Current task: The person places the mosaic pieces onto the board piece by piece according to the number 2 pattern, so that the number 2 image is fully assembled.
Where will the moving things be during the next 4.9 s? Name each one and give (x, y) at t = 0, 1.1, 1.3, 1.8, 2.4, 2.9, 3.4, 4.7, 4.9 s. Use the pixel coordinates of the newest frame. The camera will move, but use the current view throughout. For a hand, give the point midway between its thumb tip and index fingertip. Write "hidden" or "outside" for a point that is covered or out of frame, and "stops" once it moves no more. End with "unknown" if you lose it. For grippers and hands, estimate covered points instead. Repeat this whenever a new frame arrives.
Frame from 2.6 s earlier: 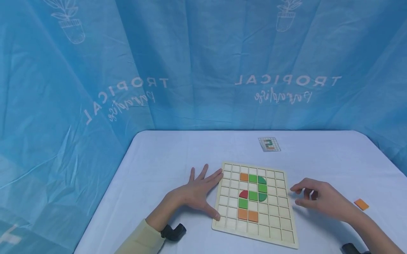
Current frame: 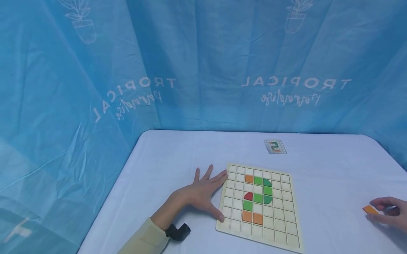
orange square mosaic tile: hidden hidden (367, 209) (358, 206) (343, 204) (331, 206) (321, 207) (292, 214) (290, 213)

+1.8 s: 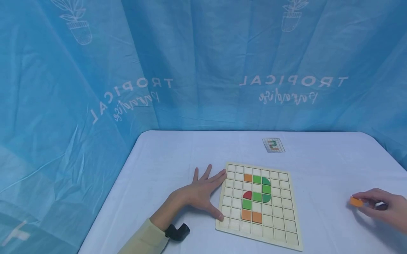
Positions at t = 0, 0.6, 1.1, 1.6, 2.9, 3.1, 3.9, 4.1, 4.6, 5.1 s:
orange square mosaic tile: (356, 202) (341, 201) (329, 203) (319, 204) (291, 212) (289, 211) (276, 213) (274, 214) (269, 218) (268, 220)
right hand: (349, 200) (331, 199) (320, 202) (312, 204) (285, 212) (281, 211) (269, 213) (266, 215) (262, 219) (262, 220)

